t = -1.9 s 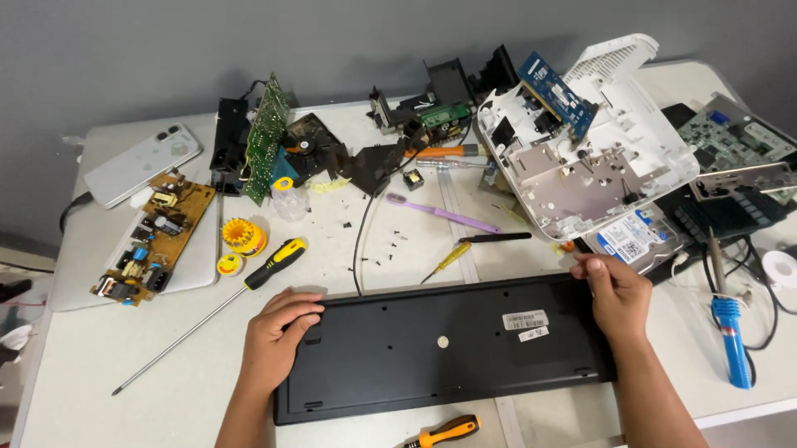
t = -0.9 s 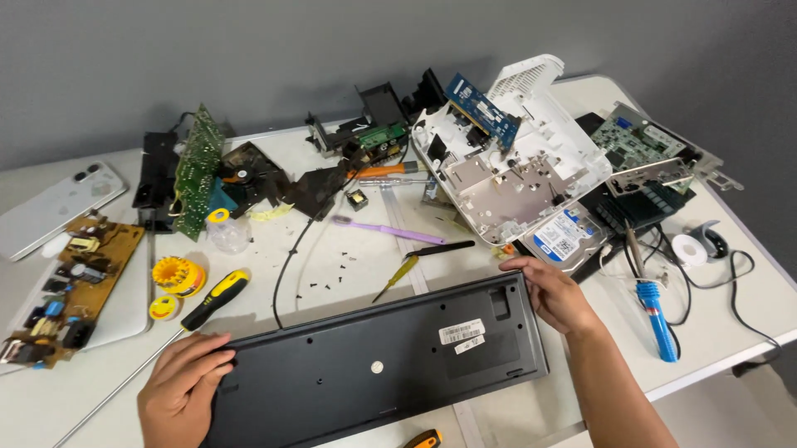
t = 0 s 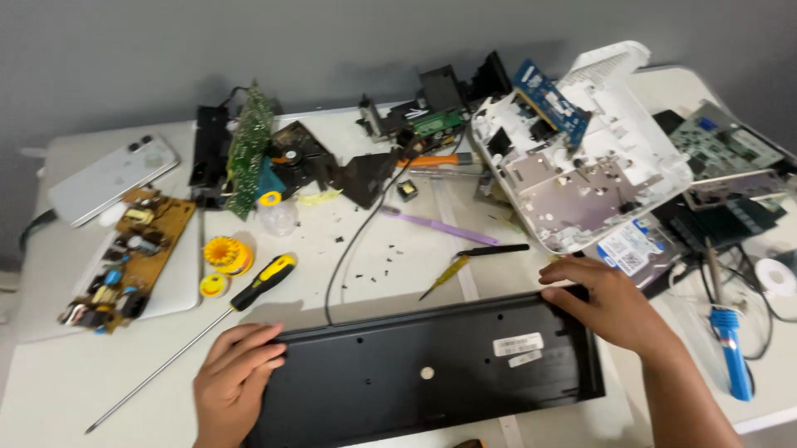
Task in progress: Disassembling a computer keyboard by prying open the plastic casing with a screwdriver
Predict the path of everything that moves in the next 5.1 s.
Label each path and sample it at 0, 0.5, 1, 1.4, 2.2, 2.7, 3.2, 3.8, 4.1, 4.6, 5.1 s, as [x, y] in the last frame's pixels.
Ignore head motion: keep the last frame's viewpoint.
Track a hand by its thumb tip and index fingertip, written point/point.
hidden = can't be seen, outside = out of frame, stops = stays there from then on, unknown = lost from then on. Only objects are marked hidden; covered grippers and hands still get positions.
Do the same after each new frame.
black computer keyboard: [426, 373] [454, 394] [447, 380] [447, 374] [447, 369] [447, 371] [453, 364] [449, 363] [444, 365] [444, 366] [447, 371]
left hand: [276, 353]/[285, 346] [310, 361]/[322, 349] [308, 357]/[315, 351] [313, 347]/[319, 341] [317, 343]/[320, 339] [316, 345]/[320, 340] [323, 341]/[328, 331] [320, 340]/[328, 332] [321, 341]/[326, 333] [319, 339]/[324, 333] [326, 342]/[329, 336]
right hand: [545, 293]/[536, 286] [385, 335]/[397, 346] [382, 320]/[392, 331] [464, 263]/[447, 266] [408, 331]/[380, 325] [410, 347]/[380, 331] [398, 337]/[393, 350] [376, 303]/[382, 309] [366, 311]/[373, 307] [372, 314]/[372, 317] [375, 302]/[381, 317]

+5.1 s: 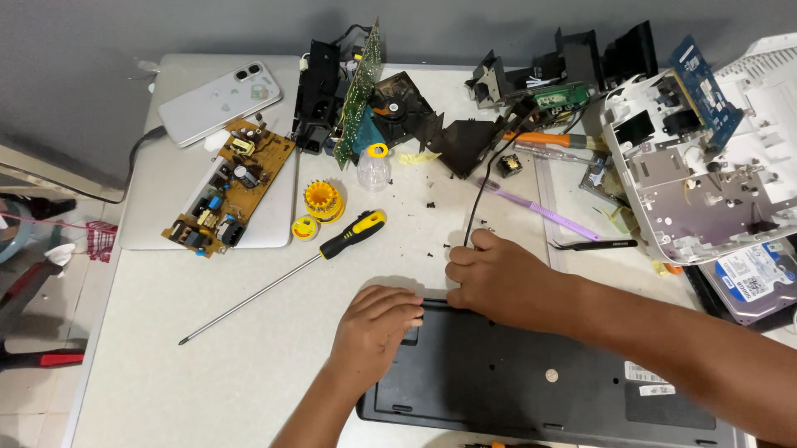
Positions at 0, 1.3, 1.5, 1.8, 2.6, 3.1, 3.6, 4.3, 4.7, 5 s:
black computer keyboard: [550, 375] [553, 378] [556, 362] [548, 360] [557, 382] [561, 388] [562, 386] [558, 383] [560, 385] [562, 391]
right hand: [466, 285]/[471, 301] [427, 297]/[455, 279] [437, 285]/[472, 276] [449, 285]/[472, 287] [458, 277]/[466, 261] [439, 290]/[463, 296] [422, 283]/[446, 297] [427, 300]/[437, 300] [422, 297]/[434, 300] [429, 300]/[436, 302]

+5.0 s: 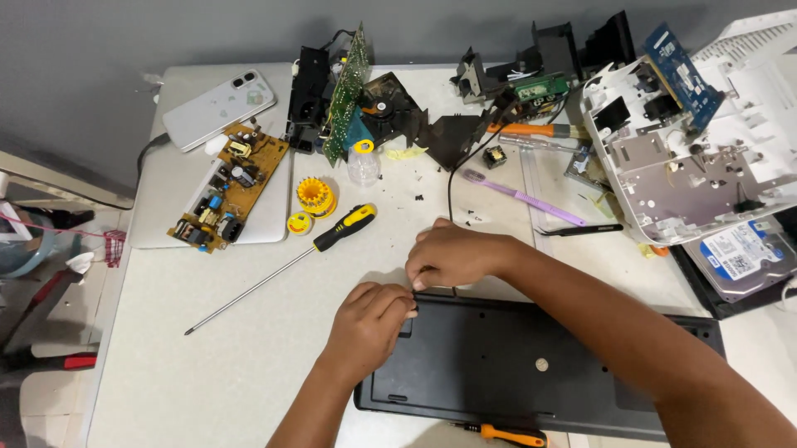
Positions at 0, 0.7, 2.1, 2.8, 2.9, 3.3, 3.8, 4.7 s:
black computer keyboard: [540, 365] [540, 355] [525, 331] [521, 329] [522, 332] [522, 333] [523, 338] [524, 340]
small yellow screwdriver: hidden [529, 254] [495, 262] hidden hidden hidden hidden hidden
left hand: [410, 306]/[411, 308] [402, 301]/[402, 305] [392, 292]/[391, 294] [392, 290]/[392, 293] [393, 290]/[393, 294] stops
right hand: [417, 287]/[425, 290] [521, 243]/[535, 253] [498, 248]/[512, 265] [438, 261]/[456, 275] [438, 264]/[458, 270] [435, 279]/[454, 268] [434, 281]/[454, 271] [444, 275]/[461, 269]

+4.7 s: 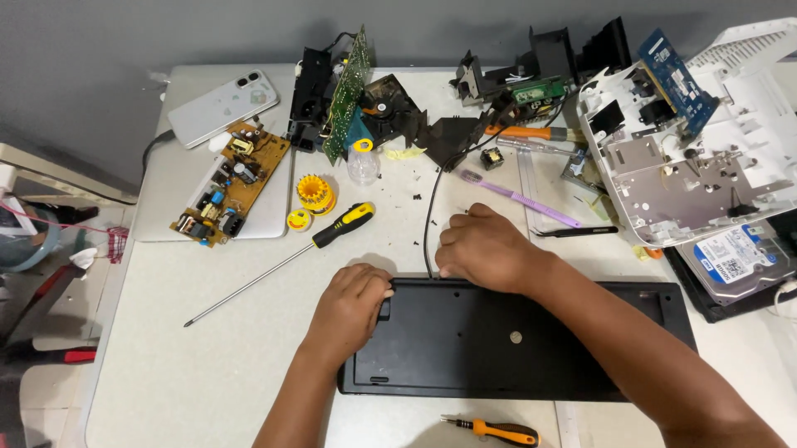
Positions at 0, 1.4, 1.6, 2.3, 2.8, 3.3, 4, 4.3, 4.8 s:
black computer keyboard: [516, 339] [523, 328] [516, 326] [505, 320] [519, 336] [514, 357] [524, 359] [536, 361] [532, 349]
small yellow screwdriver: hidden [450, 235] [398, 200] [314, 241] [404, 279] [403, 312] hidden hidden hidden
left hand: [393, 287]/[388, 293] [408, 255]/[402, 258] [401, 259]/[400, 263] [408, 253]/[391, 261] [410, 330]/[408, 320] [398, 360]/[401, 344] [395, 348]/[399, 332] [409, 323]/[398, 332] [415, 289]/[405, 292]
right hand: [439, 273]/[456, 268] [452, 246]/[464, 206] [401, 194]/[400, 156] [303, 244]/[306, 237] [427, 284]/[422, 264] [425, 324]/[421, 312] [388, 308]/[403, 306] [394, 281]/[415, 274] [418, 265]/[421, 272]

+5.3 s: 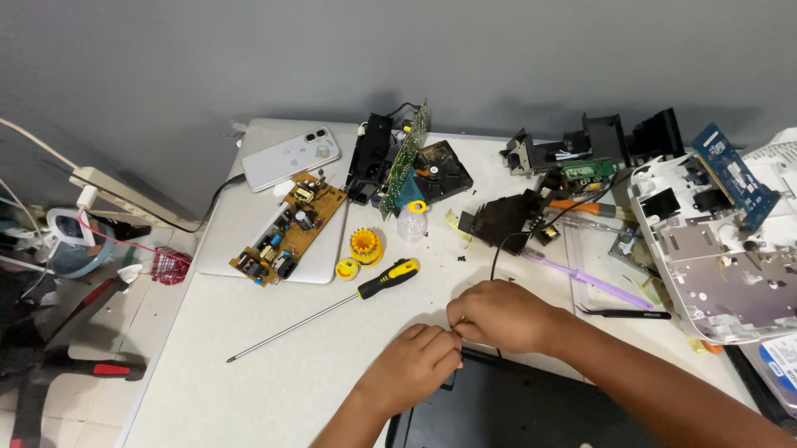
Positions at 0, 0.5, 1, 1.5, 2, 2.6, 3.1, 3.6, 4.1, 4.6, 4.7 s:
black computer keyboard: [579, 431] [574, 430] [571, 429] [572, 430] [579, 441] [583, 447] [580, 447] [572, 440] outside stops
left hand: [464, 357]/[451, 357] [462, 356]/[450, 358] [463, 354]/[444, 355] [452, 377]/[431, 340] [468, 390]/[427, 343] [463, 373]/[428, 348] [464, 380]/[429, 357] [476, 381]/[430, 354] [477, 385]/[428, 355] [467, 380]/[427, 363] [465, 377]/[427, 363]
right hand: [464, 330]/[463, 334] [459, 320]/[461, 327] [453, 326]/[461, 331] [445, 341]/[452, 337] [443, 350]/[451, 349] [439, 342]/[459, 347] [445, 338]/[451, 347] [440, 348]/[447, 351] [434, 354]/[439, 353] stops

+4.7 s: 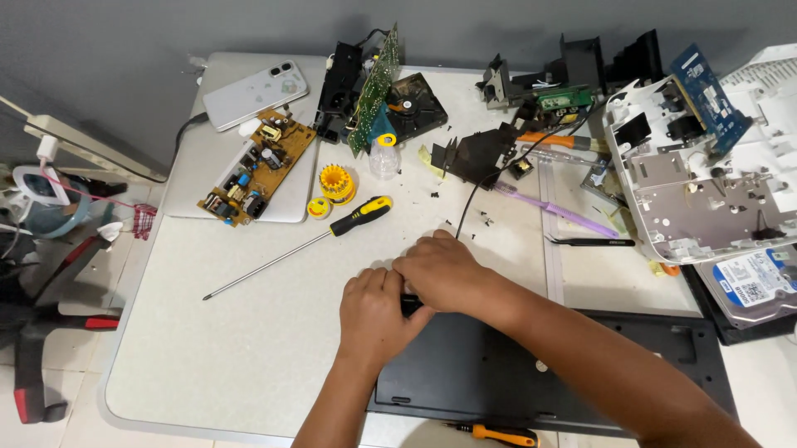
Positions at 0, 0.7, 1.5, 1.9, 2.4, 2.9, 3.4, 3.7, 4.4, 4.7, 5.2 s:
black computer keyboard: [542, 366] [525, 327] [531, 327] [519, 317] [508, 316] [511, 336] [508, 333] [506, 332] [508, 337] [510, 342] [514, 346]
small yellow screwdriver: hidden [697, 273] [483, 289] hidden hidden hidden hidden hidden [424, 269] [426, 265] hidden
left hand: [436, 301]/[399, 290] [406, 280]/[362, 273] [394, 271]/[366, 270] [395, 261]/[367, 263] [391, 258]/[365, 264] [402, 268]/[377, 276] [398, 267]/[376, 276] [397, 268]/[377, 275] [394, 272]/[374, 280] stops
right hand: [408, 283]/[413, 282] [647, 262]/[648, 255] [459, 287]/[463, 259] [460, 263]/[454, 254] [450, 263]/[449, 266] [451, 272]/[457, 285] [456, 272]/[458, 285] [444, 281]/[449, 298] [424, 282]/[439, 280] [421, 282]/[442, 275] [428, 285]/[447, 283]

